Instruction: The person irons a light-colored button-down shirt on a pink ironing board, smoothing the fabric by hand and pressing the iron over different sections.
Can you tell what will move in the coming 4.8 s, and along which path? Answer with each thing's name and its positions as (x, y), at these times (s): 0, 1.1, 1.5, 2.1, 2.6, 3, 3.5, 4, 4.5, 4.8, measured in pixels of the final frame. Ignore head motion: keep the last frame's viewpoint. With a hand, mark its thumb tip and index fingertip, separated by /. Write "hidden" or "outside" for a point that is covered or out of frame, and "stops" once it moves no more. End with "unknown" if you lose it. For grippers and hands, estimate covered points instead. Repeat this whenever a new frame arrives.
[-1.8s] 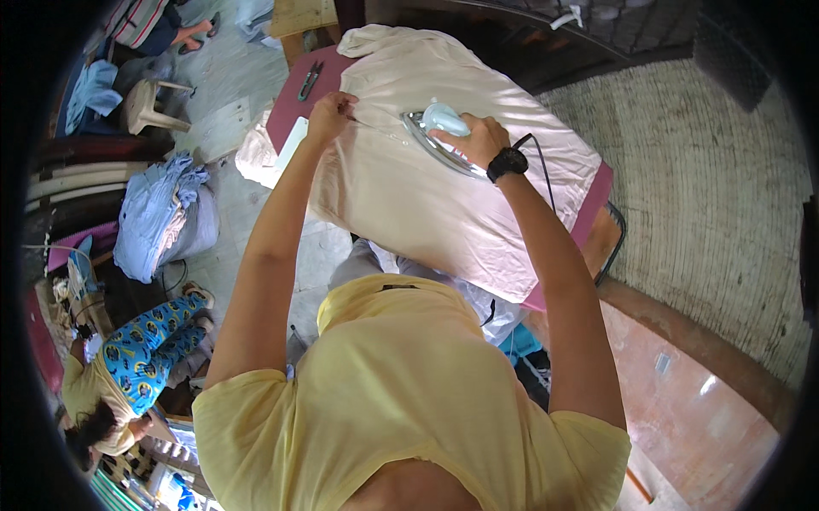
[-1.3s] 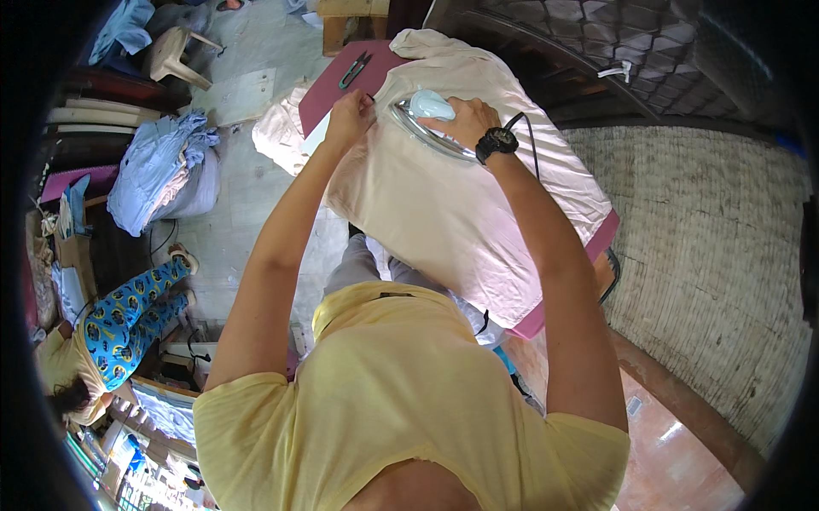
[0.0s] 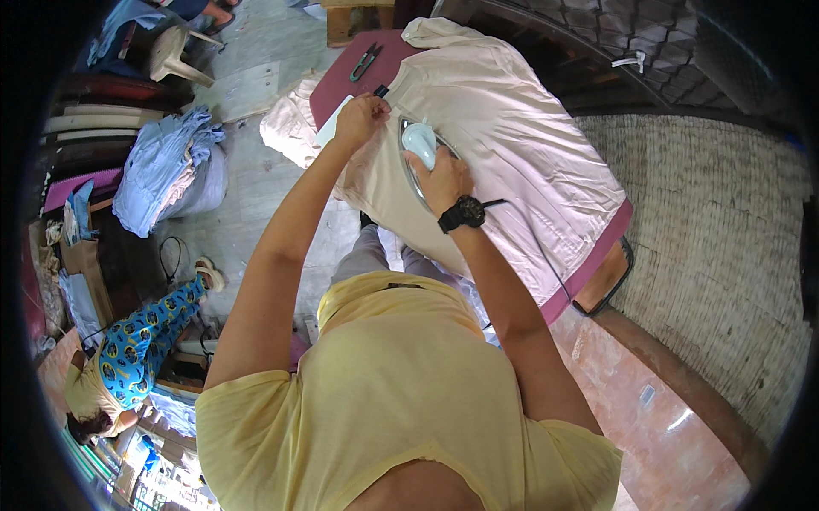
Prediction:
white and light blue clothes iron: (426, 160) (431, 189) (434, 185) (432, 198) (437, 187) (459, 204) (496, 193) (480, 181) (528, 216) (489, 166)
left hand: (385, 117)/(384, 110) (387, 119)/(402, 100) (415, 125)/(430, 104) (416, 125)/(432, 105) (423, 135)/(442, 118) (417, 124)/(435, 107) (424, 141)/(446, 126) (424, 141)/(442, 124) unknown
right hand: (405, 153)/(436, 159) (413, 183)/(426, 198) (421, 176)/(426, 192) (422, 192)/(425, 208) (428, 178)/(427, 189) (462, 184)/(463, 209) (484, 189)/(497, 190) (476, 175)/(486, 191) (541, 214)/(538, 228) (505, 155)/(499, 174)

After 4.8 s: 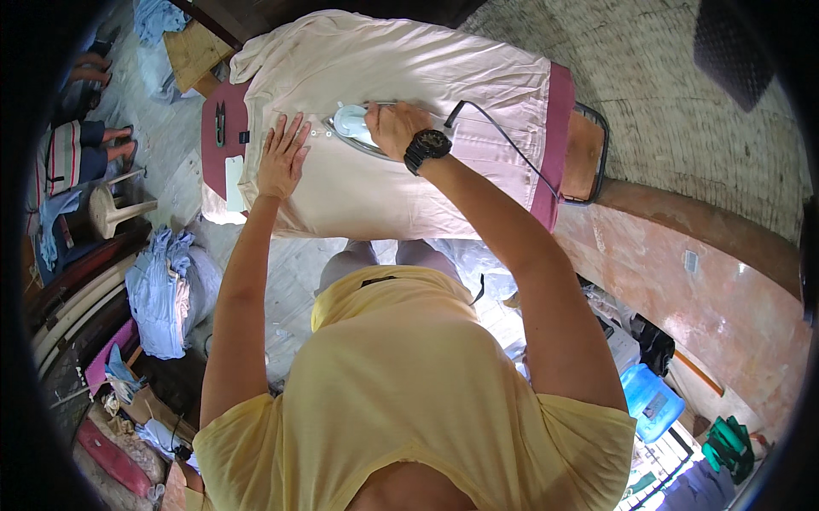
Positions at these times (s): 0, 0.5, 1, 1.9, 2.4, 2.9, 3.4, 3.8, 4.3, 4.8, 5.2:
white and light blue clothes iron: (369, 129) (439, 137) (364, 127) (488, 142) (468, 141) (478, 141) (485, 144) (495, 148) (396, 131) (583, 169) (583, 160)
right hand: (371, 110)/(386, 128) (453, 118)/(461, 137) (374, 102)/(390, 118) (498, 130)/(503, 142) (479, 132)/(483, 146) (497, 133)/(502, 148) (503, 133)/(507, 148) (507, 138)/(509, 148) (400, 114)/(410, 129) (589, 147)/(593, 158) (591, 134)/(601, 157)

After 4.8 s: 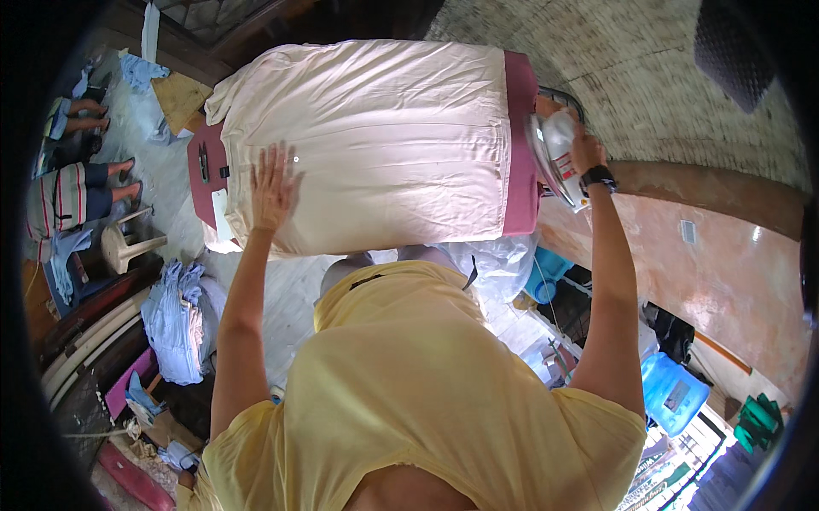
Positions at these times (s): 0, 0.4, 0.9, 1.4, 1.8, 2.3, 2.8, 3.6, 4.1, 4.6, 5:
pale pink buttoned shirt: (365, 148) (365, 148) (365, 148) (373, 143) (374, 143) (377, 147) (357, 150) (361, 147) (348, 144) (365, 146) (369, 127)
left hand: (293, 178)/(288, 151) (441, 212)/(453, 199) (420, 220)/(425, 205) (479, 215)/(489, 202) (489, 210)/(493, 201) (497, 214)/(501, 203) (500, 219)/(504, 204) (240, 217)/(237, 220) (215, 188)/(208, 186) (240, 116)/(232, 113) (208, 74)/(203, 66)
right hand: (560, 128)/(569, 140) (564, 116)/(582, 139) (549, 133)/(570, 133) (482, 141)/(493, 139) (489, 138)/(497, 136) (492, 131)/(501, 128) (496, 136)/(507, 133) (503, 140)/(519, 137) (502, 130)/(519, 132) (502, 90)/(505, 89) (523, 35)/(523, 39)

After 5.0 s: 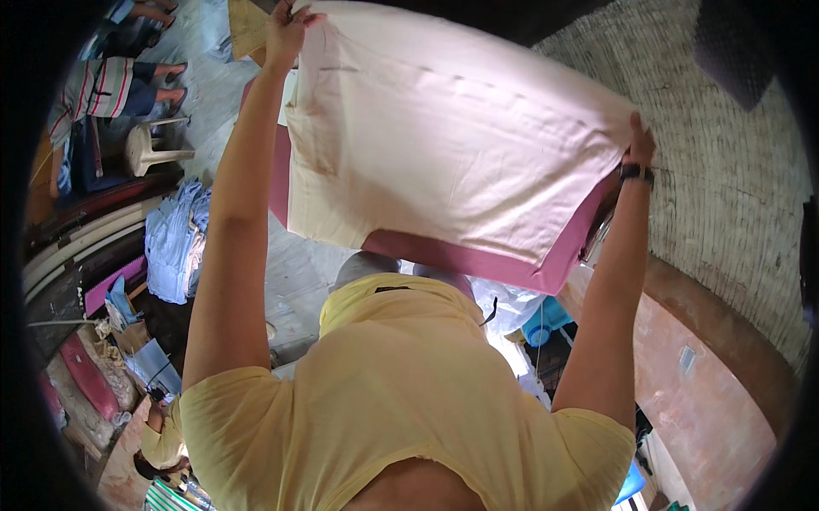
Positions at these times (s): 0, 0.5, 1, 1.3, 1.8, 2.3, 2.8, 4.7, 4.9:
pale pink buttoned shirt: (448, 134) (430, 141) (445, 141) (443, 139) (428, 133) (417, 130) (430, 127) (422, 138) (424, 136)
left hand: (300, 12)/(298, 1) (277, 141)/(269, 135) (286, 135)/(279, 140) (298, 128)/(297, 123) (290, 118)/(278, 113) (288, 109)/(283, 98) (312, 97)/(300, 82) (291, 102)/(286, 94) (296, 124)/(286, 116)
right hand: (631, 110)/(627, 111) (550, 230)/(562, 235) (553, 235)/(565, 237) (543, 143)/(545, 139) (559, 129)/(559, 122) (409, 112)/(412, 92) (337, 164)/(334, 143) (523, 220)/(540, 209) (530, 232)/(548, 222)

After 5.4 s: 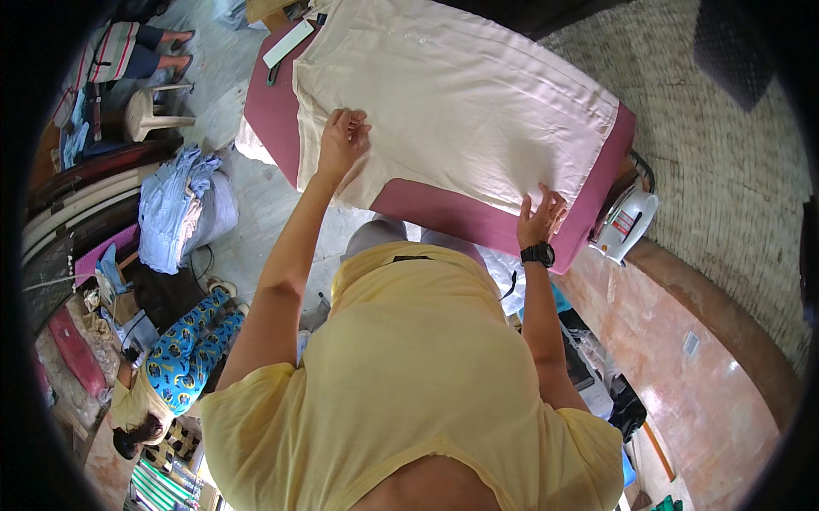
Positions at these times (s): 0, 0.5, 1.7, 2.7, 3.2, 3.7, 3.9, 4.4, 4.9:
pale pink buttoned shirt: (448, 105) (449, 111) (464, 115) (465, 115) (467, 116) (475, 116) stops
left hand: (365, 129)/(364, 117) (288, 166)/(272, 164) (527, 217)/(534, 218) (523, 221)/(536, 218) (524, 222)/(535, 220) (530, 226)/(548, 221) (529, 227)/(547, 221) (532, 224)/(551, 220) (543, 215)/(549, 215)
right hand: (528, 198)/(542, 185) (556, 217)/(567, 217) (528, 225)/(534, 224) (540, 228)/(543, 228) (554, 262)/(551, 265) (540, 223)/(545, 224) (558, 255)/(558, 257) (541, 228)/(551, 223) (553, 226)/(555, 223)

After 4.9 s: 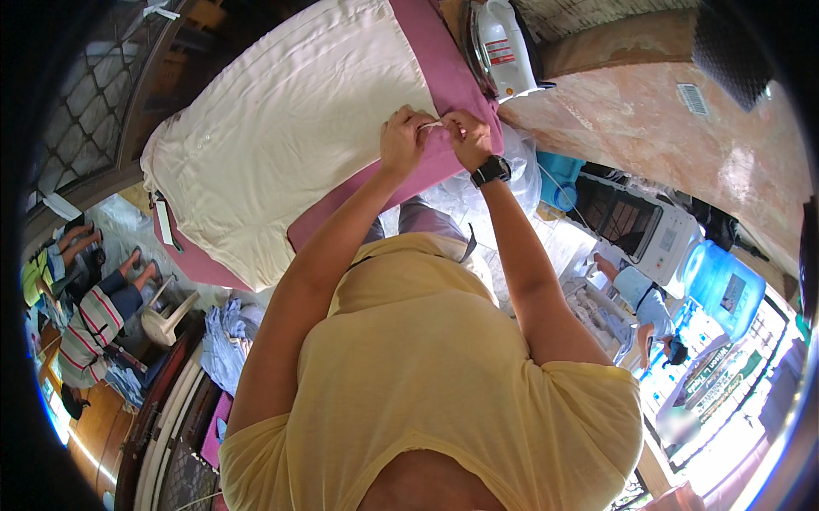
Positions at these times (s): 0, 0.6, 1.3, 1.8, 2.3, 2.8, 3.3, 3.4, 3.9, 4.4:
pale pink buttoned shirt: (289, 128) (287, 130) (288, 130) (281, 133) (278, 137) (284, 132) (268, 134) (264, 125) (278, 127) (277, 129)
black thread snips: (177, 244) (177, 244) (177, 244) (177, 244) (177, 244) (177, 244) (177, 244) (177, 244) (191, 253) (184, 211)
left hand: (427, 126)/(432, 120) (431, 132)/(436, 126) (427, 124)/(431, 119) (412, 110)/(412, 102) (386, 110)/(383, 99) (379, 106)/(381, 106) (381, 100)/(379, 93) (394, 95)/(393, 89) (394, 95)/(398, 98) (382, 104)/(382, 106)
right hand: (449, 123)/(447, 119) (464, 133)/(463, 123) (450, 119)/(454, 113) (420, 108)/(430, 91) (398, 103)/(401, 98) (395, 101)/(398, 83) (222, 189)/(214, 186) (207, 224)/(200, 221) (210, 262)/(201, 259) (209, 215)/(212, 211)

